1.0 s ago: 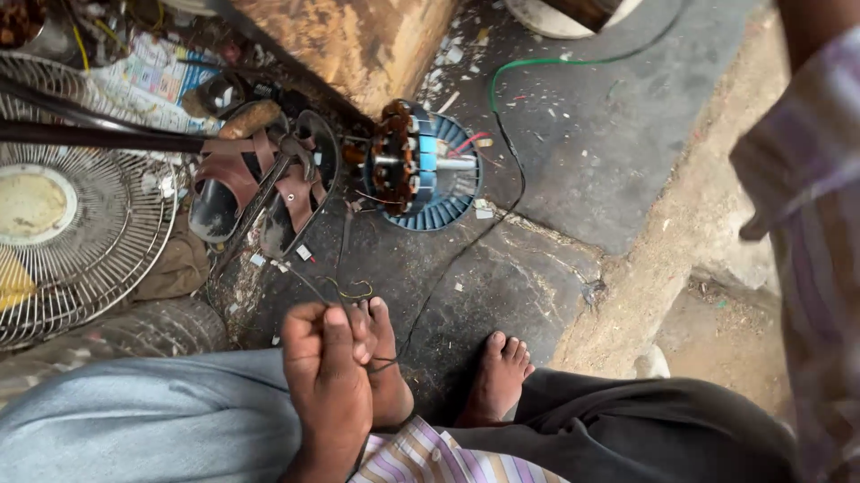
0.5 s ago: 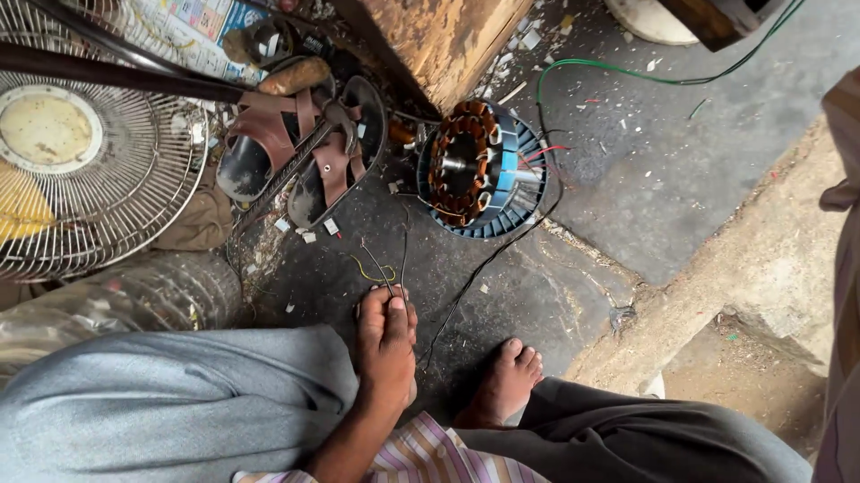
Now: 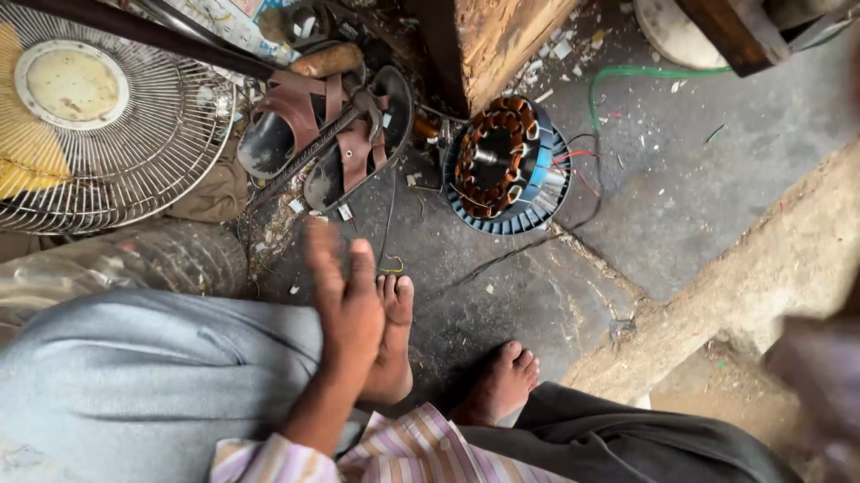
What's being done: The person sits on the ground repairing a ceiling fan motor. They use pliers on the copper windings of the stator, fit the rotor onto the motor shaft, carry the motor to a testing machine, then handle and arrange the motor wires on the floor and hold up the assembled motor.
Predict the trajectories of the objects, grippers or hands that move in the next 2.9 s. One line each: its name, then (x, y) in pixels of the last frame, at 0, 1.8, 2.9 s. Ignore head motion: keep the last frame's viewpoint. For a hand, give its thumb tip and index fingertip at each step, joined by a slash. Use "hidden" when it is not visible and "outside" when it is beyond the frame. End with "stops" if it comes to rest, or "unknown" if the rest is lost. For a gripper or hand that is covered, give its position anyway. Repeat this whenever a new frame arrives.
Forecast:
fan stator with copper windings: (501, 157) outside hidden
left hand: (356, 247)/(335, 221) outside outside
right hand: (685, 167)/(720, 73) outside unknown

